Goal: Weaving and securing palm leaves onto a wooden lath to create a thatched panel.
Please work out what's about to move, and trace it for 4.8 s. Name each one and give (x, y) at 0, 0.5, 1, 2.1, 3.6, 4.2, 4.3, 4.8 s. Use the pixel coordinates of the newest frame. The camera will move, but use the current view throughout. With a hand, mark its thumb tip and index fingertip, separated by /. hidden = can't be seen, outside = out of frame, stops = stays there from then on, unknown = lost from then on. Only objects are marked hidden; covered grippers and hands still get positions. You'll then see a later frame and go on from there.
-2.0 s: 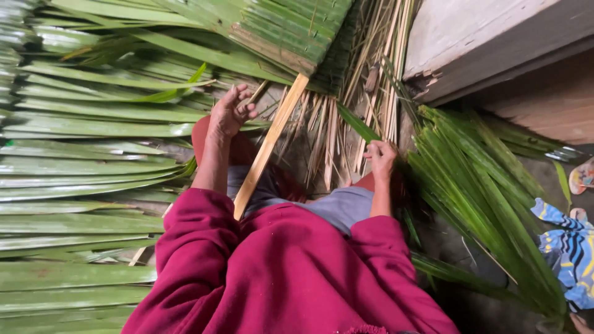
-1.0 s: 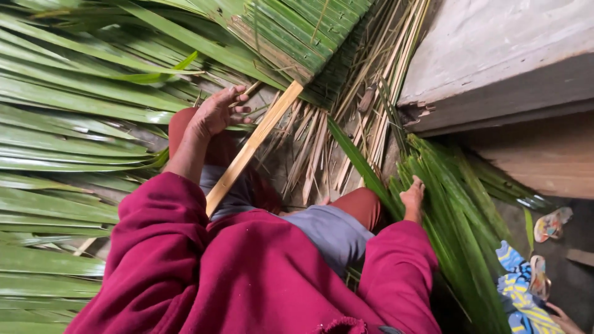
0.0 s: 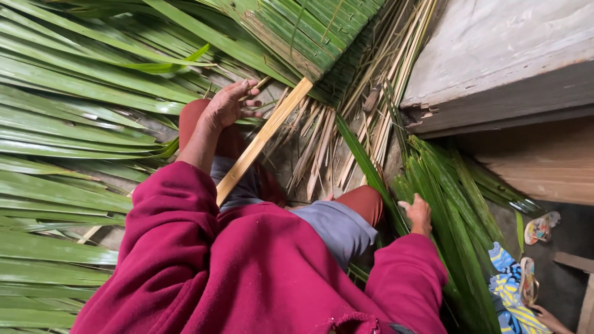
pair of long green palm leaves: (436, 243) (405, 191) (378, 181) (398, 178) (405, 176) (397, 170) stops
left hand: (248, 81)/(254, 83) (251, 79)/(257, 80) (250, 76)/(257, 77) (380, 132)/(375, 120) (376, 130)/(379, 131) (374, 133)/(376, 136) stops
right hand: (400, 203)/(416, 195) (376, 149)/(390, 143) (368, 135)/(380, 122) (389, 121)/(401, 108) (404, 116)/(411, 100) (386, 113)/(396, 95) (387, 111)/(397, 94) (381, 112)/(387, 97)

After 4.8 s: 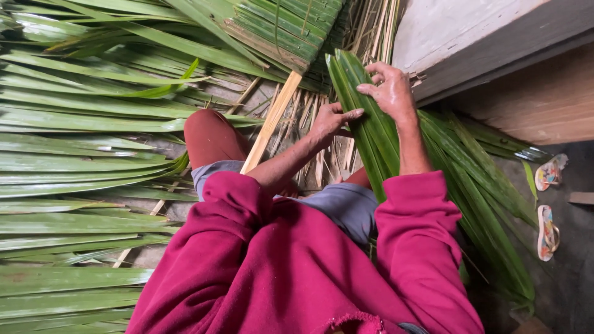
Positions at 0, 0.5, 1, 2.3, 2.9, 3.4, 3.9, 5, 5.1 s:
pair of long green palm leaves: (382, 150) (364, 139) (376, 123) (363, 193) (346, 120) (349, 117) (351, 122) (343, 115) (343, 116)
left hand: (360, 112)/(359, 114) (338, 100)/(331, 106) (271, 76)/(264, 85) (340, 143)/(333, 146) (271, 77)/(265, 85) (268, 73)/(265, 80) (279, 73)/(272, 78) (281, 74)/(278, 83) (281, 75)/(278, 83)
right hand: (362, 87)/(366, 70) (332, 89)/(333, 69) (319, 98)/(323, 86) (386, 118)/(392, 116) (320, 92)/(321, 82) (303, 93)/(299, 79) (312, 94)/(327, 92) (304, 86)/(322, 93) (304, 86)/(322, 92)

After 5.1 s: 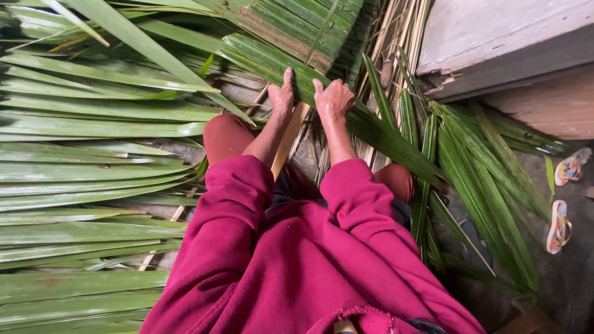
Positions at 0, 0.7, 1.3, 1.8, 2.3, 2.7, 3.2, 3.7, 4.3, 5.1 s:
pair of long green palm leaves: (355, 113) (353, 114) (353, 115) (355, 117) (361, 120) (362, 120) (359, 118) (358, 122) (356, 126) (297, 67)
left hand: (290, 71)/(287, 80) (294, 73)/(292, 78) (294, 74)/(291, 76) (295, 74)/(289, 75) (291, 75)/(287, 77) (295, 67)/(292, 72) (298, 68)/(293, 76) (298, 68)/(294, 74) (299, 69)/(295, 78) (296, 64)/(283, 91)
right hand: (315, 83)/(333, 90) (309, 80)/(335, 83) (310, 81)/(334, 85) (313, 83)/(335, 89) (322, 93)/(334, 96) (328, 87)/(339, 92) (322, 81)/(333, 92) (321, 77)/(332, 88) (319, 71)/(329, 84) (313, 62)/(318, 67)

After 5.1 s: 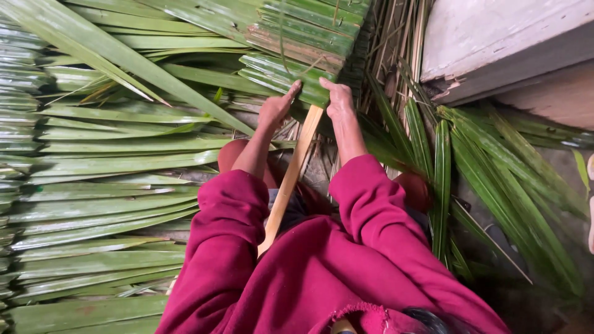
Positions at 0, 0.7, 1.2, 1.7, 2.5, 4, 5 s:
pair of long green palm leaves: (302, 85) (227, 62) (230, 70) (229, 74) (214, 108) (214, 106) (216, 82)
left hand: (300, 83)/(291, 110) (250, 59)/(247, 70) (267, 68)/(256, 80) (260, 66)/(252, 76) (258, 93)/(253, 100) (262, 88)/(251, 99) (255, 65)/(257, 73)
right hand: (317, 79)/(322, 82) (321, 87)/(322, 86) (318, 89)/(322, 88) (321, 86)/(326, 86) (335, 93)/(335, 90) (333, 101)/(327, 102) (333, 85)/(331, 86)

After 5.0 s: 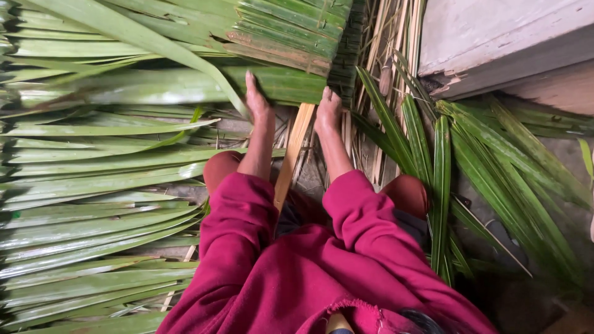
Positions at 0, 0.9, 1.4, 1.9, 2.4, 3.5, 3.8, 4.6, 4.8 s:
pair of long green palm leaves: (209, 86) (216, 59) (220, 35) (215, 54) (218, 56) (219, 60) (226, 65) stops
thin green stitching strip: (322, 19) (322, 19) (322, 19) (322, 19) (322, 19) (363, 47) (358, 22) (348, 32) (344, 32)
left hand: (247, 68)/(250, 76) (250, 57)/(254, 66) (258, 43)/(256, 55) (301, 65)/(293, 81) (302, 72)/(291, 84) (299, 76)/(299, 88) (298, 77)/(298, 87) (300, 77)/(294, 91) (301, 77)/(295, 91)
right hand: (327, 86)/(326, 86) (319, 69)/(319, 67) (323, 69)/(319, 68) (315, 68)/(321, 69) (312, 73)/(319, 74) (336, 35)/(334, 36) (322, 66)/(323, 64) (315, 73)/(317, 71) (312, 73)/(317, 72)

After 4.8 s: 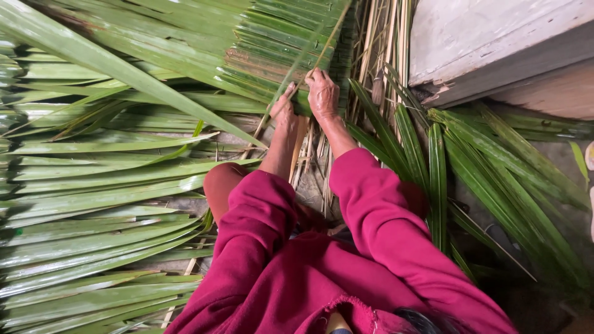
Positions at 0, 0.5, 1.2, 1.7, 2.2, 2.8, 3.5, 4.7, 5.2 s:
pair of long green palm leaves: (221, 74) (222, 74) (215, 54) (217, 56) (216, 59) (216, 67) (218, 66) (222, 69) (218, 74)
thatched palm panel on wooden lath: (304, 59) (306, 60) (311, 39) (312, 38) (312, 42) (309, 47) (311, 47) (304, 52) (300, 56)
thin green stitching strip: (329, 37) (329, 37) (245, 63) (315, 42) (323, 23) (285, 68) (284, 47) (336, 47) (338, 50)
left hand: (293, 83)/(288, 98) (294, 83)/(289, 97) (300, 62)/(292, 74) (299, 63)/(289, 73) (299, 66)/(291, 77) (297, 69)/(289, 79) (299, 72)/(288, 84) (294, 78)/(289, 89) (283, 89)/(279, 100)
right hand: (304, 79)/(309, 78) (303, 81)/(310, 78) (322, 81)/(314, 75) (331, 93)/(332, 83) (314, 86)/(315, 80) (314, 84)/(313, 78) (321, 82)/(320, 76) (291, 95)/(297, 84) (291, 95)/(298, 80)

